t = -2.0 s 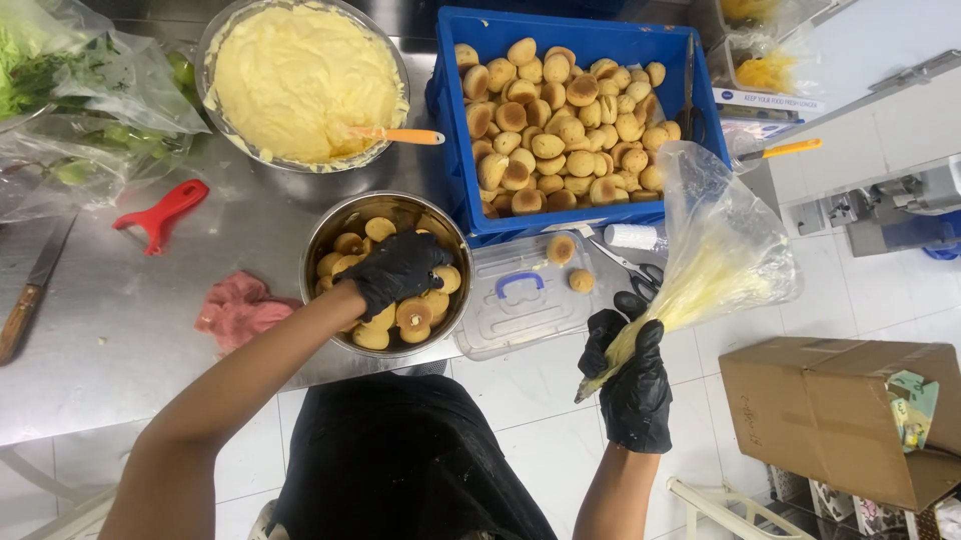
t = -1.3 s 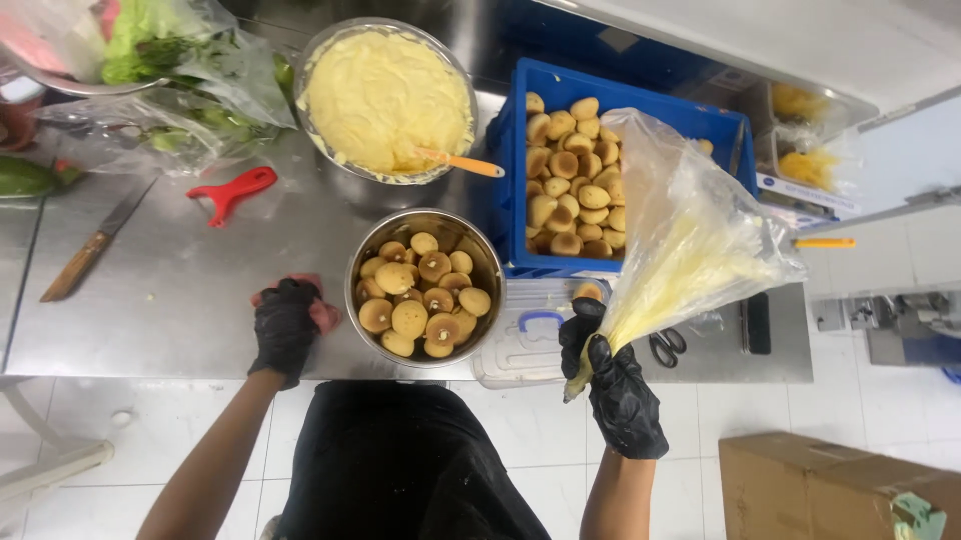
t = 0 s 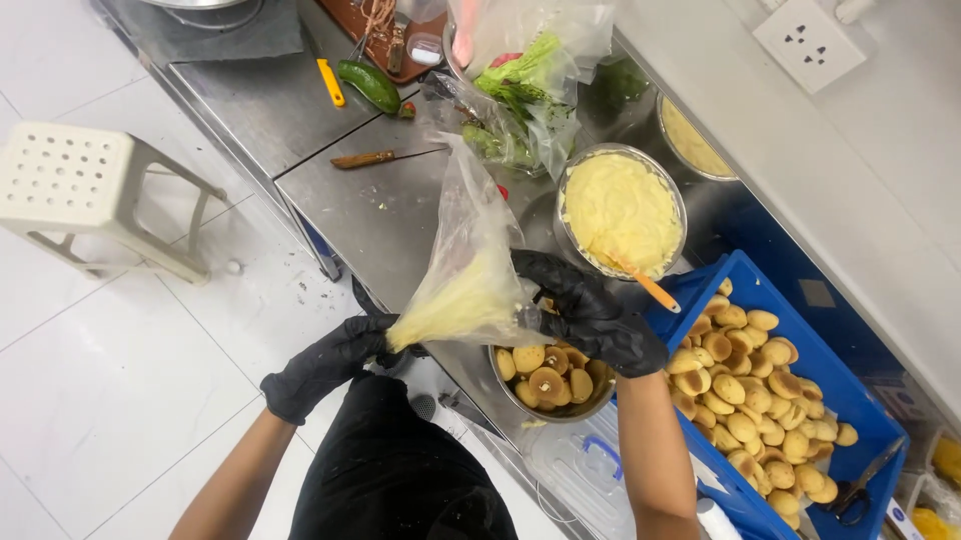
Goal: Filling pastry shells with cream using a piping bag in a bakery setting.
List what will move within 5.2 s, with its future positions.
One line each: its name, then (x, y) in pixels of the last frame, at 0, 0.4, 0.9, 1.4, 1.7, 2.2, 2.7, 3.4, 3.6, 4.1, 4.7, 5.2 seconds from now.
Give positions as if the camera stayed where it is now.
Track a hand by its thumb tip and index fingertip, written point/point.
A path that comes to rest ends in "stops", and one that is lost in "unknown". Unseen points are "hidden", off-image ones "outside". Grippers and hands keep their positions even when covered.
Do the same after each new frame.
cream-filled inner piping bag: (468, 288) (524, 282) (670, 258) (667, 259) (532, 188) (526, 244) (532, 259) (522, 306) (509, 283) (432, 229) (454, 253) (437, 251)
clear outer piping bag with metal nozzle: (466, 278) (514, 259) (487, 215) (422, 162) (421, 78) stops
orange-handled spatula: (641, 280) (641, 280) (641, 280) (641, 280) (641, 280) (641, 280) (641, 280) (641, 280) (641, 280) (614, 261) (646, 271) (610, 290)
left hand: (376, 341)/(396, 323) (435, 329)/(443, 301) (413, 273)/(414, 253) (385, 193)/(392, 155) (444, 159)/(468, 156) (513, 184)/(534, 211) (500, 200)/(523, 207) (487, 217)/(521, 186) (492, 209)/(526, 215) (450, 210)/(464, 214) (446, 224)/(471, 223) (442, 244)/(459, 238)
right hand: (521, 317)/(512, 266) (577, 299)/(579, 279) (642, 253)/(653, 236) (743, 264)/(754, 252) (565, 247)/(567, 214) (555, 256)/(598, 221) (565, 290)/(572, 287) (534, 272)/(551, 263) (538, 279)/(555, 269) (606, 282)/(624, 269) (653, 310)/(656, 305) (626, 320)/(620, 316)

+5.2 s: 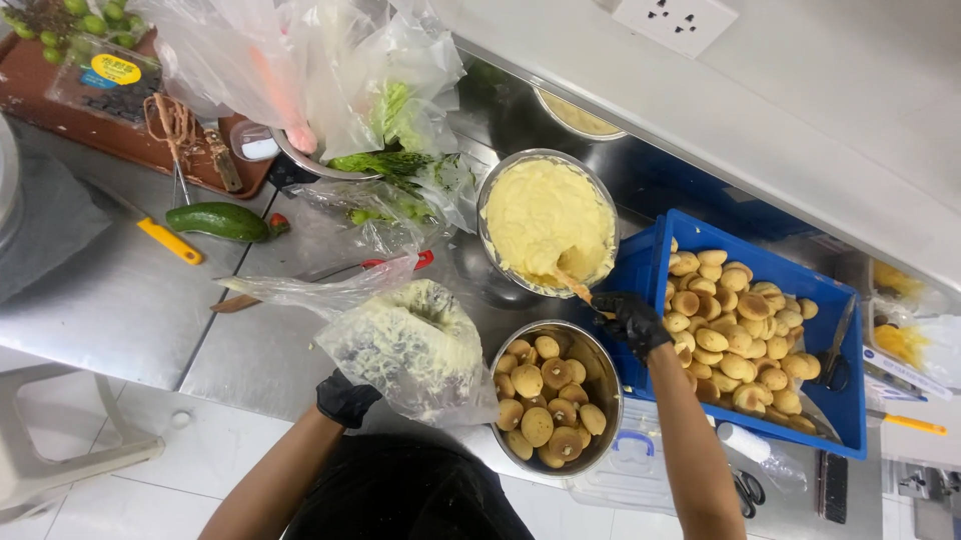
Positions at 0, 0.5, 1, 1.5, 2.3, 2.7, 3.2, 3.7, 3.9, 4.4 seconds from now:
cream-filled inner piping bag: (405, 353) (481, 312) (518, 309) (498, 336) (457, 344) (474, 335) (501, 295) (511, 287) (495, 259) (453, 323)
orange-handled spatula: (578, 285) (605, 260) (597, 326) (591, 357) (579, 284) (573, 275) (599, 300) (563, 334) (593, 312) (571, 286)
left hand: (408, 344)/(419, 325) (471, 289)/(490, 277) (521, 292)/(537, 266) (490, 312)/(512, 294) (447, 316)/(467, 297) (456, 319)/(475, 294) (518, 314)/(529, 278) (500, 301)/(509, 268) (468, 260)/(485, 241) (424, 315)/(439, 287)
right hand: (603, 302)/(595, 298) (635, 299)/(629, 299) (676, 380)/(656, 334) (794, 388)/(759, 331) (601, 304)/(595, 306) (592, 312)/(584, 315) (691, 329)/(681, 316) (647, 405)/(626, 344) (734, 419)/(725, 368) (603, 297)/(604, 297)

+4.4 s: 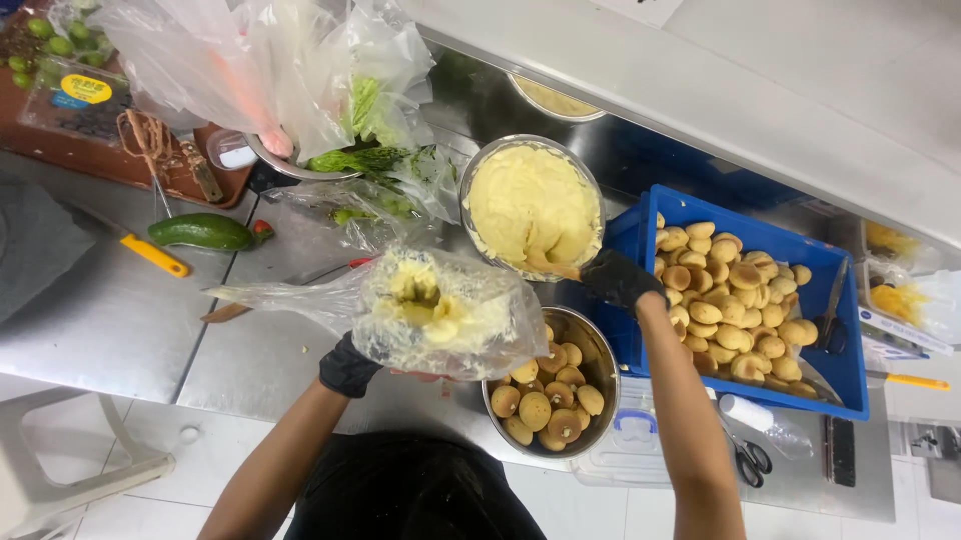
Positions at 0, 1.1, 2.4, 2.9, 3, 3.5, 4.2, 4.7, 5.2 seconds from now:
cream-filled inner piping bag: (443, 315) (486, 271) (454, 297) (537, 268) (544, 269) (517, 272) (602, 255) (615, 267) (592, 319)
clear outer piping bag with metal nozzle: (308, 299) (308, 299) (308, 299) (308, 299) (308, 299) (308, 299) (316, 291) (359, 290) (412, 310)
orange-handled spatula: (556, 268) (568, 286) (542, 269) stops
left hand: (413, 309)/(426, 281) (484, 277)/(494, 248) (400, 305)/(408, 277) (492, 267)/(491, 240) (514, 256)/(518, 233) (579, 265)/(584, 185) (388, 279)/(359, 247) (331, 251)/(322, 232) (390, 246)/(386, 242)
right hand: (588, 276)/(590, 277) (643, 347)/(629, 310) (477, 338)/(479, 305) (625, 272)/(606, 238) (624, 272)/(599, 240) (607, 225)/(578, 187) (674, 219)/(649, 242) (671, 225)/(651, 251) (705, 274)/(680, 313)

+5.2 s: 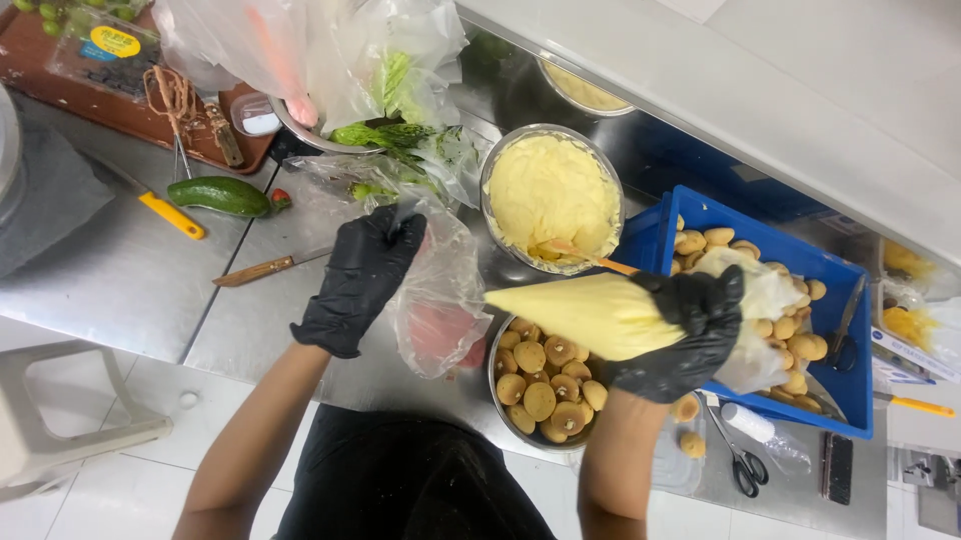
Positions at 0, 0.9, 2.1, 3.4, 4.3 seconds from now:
cream-filled inner piping bag: (616, 318) (441, 308) (475, 326) (603, 233) (645, 264)
clear outer piping bag with metal nozzle: (435, 293) (438, 314) (490, 357) (613, 232) (655, 263)
pink cloth: (446, 334) (446, 334) (446, 334) (458, 340) (454, 285)
left hand: (417, 225)/(412, 221) (567, 339)/(578, 322) (420, 219)/(455, 230) (475, 349)/(475, 317) (438, 307)/(433, 292)
right hand: (739, 283)/(710, 321) (525, 288)/(506, 284) (538, 330)/(501, 308) (612, 209)/(604, 195) (692, 244)/(684, 229)

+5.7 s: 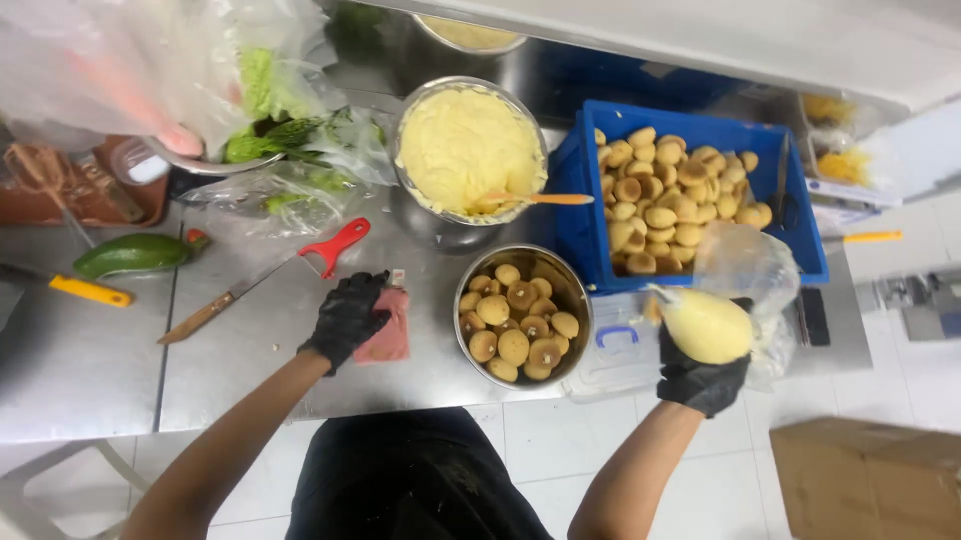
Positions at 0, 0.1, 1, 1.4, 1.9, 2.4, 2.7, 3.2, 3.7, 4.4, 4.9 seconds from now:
cream-filled inner piping bag: (712, 322) (778, 378) (919, 522) (946, 523) outside outside outside (942, 496) outside (828, 434) (870, 444)
clear outer piping bag with metal nozzle: (718, 315) (781, 373) (915, 524) (937, 525) outside outside outside (947, 497) outside (815, 425) (855, 437)
pink cloth: (381, 326) (396, 323) (417, 338) stops
round pastry shell with browned base: (653, 307) (653, 307) (713, 339) (739, 353) (820, 432) (771, 440) (749, 438) (752, 436) (761, 434) (615, 324) hidden
left hand: (388, 327)/(384, 280) (390, 326)/(395, 293) (652, 301)/(660, 291) (710, 370)/(717, 333) (773, 460)/(796, 386) (746, 462)/(752, 402) (736, 458)/(730, 412) (738, 457)/(732, 408) (738, 461)/(738, 405) (605, 353)/(601, 299) (570, 299)/(584, 265)
right hand: (715, 315)/(707, 298) (781, 378)/(783, 348) outside/(917, 521) (924, 526)/(923, 503) outside outside/(906, 514) outside/(889, 514) (956, 477)/(887, 498) outside/(905, 493) (825, 413)/(807, 392) (855, 436)/(833, 404)

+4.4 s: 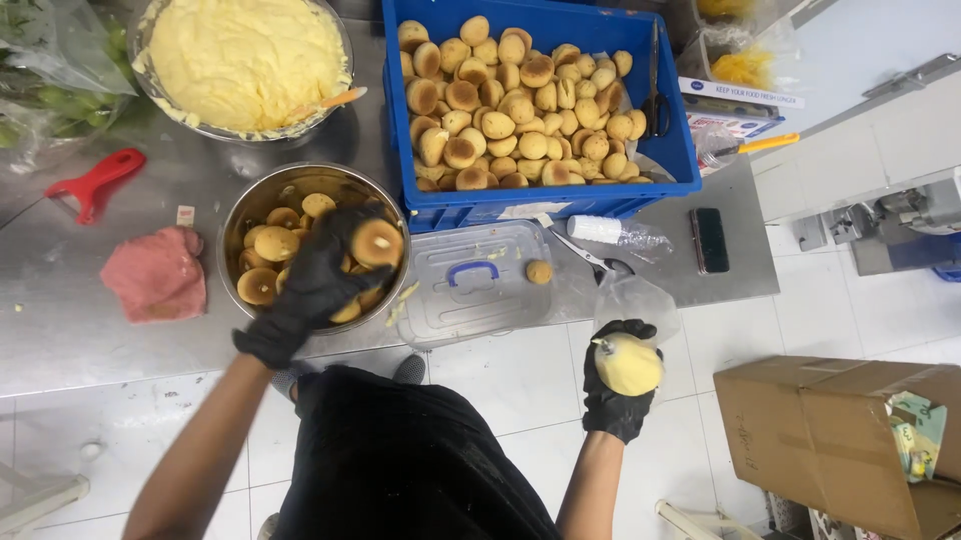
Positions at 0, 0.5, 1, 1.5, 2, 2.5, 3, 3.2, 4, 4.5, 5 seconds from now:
cream-filled inner piping bag: (629, 360) (667, 371) (700, 425) (757, 414) (730, 433) (700, 433) (685, 388) (638, 348) (550, 264) stops
clear outer piping bag with metal nozzle: (629, 353) (666, 365) (704, 428) (767, 418) (741, 435) (714, 433) (699, 387) (649, 348) (562, 266) stops
round golden pastry shell: (539, 272) (539, 272) (559, 277) (598, 333) (581, 352) (558, 356) (535, 342) (514, 323) hidden hidden hidden
black-handled scissors: (593, 261) (593, 261) (593, 261) (593, 261) (593, 261) (593, 261) (593, 261) (593, 261) hidden hidden (617, 312)
handful of pastry shells: hidden hidden hidden hidden hidden hidden hidden hidden hidden (536, 157) (592, 120)
left hand: (392, 282)/(388, 220) (396, 231)/(407, 191) (557, 288)/(560, 272) (586, 346)/(604, 317) (574, 377)/(586, 329) (550, 383)/(562, 327) (531, 362)/(541, 309) (510, 337)/(520, 302) (431, 182)/(428, 165) (543, 169)/(545, 149) (576, 130)/(581, 127)
right hand: (670, 344)/(651, 321) (700, 367)/(680, 333) (740, 421)/(724, 409) (836, 432)/(799, 426) (835, 457)/(764, 478) (812, 450)/(757, 476) (789, 374)/(729, 412) (705, 330)/(684, 345) (575, 308)/(563, 293) (617, 308)/(622, 268) (666, 315)/(639, 305)

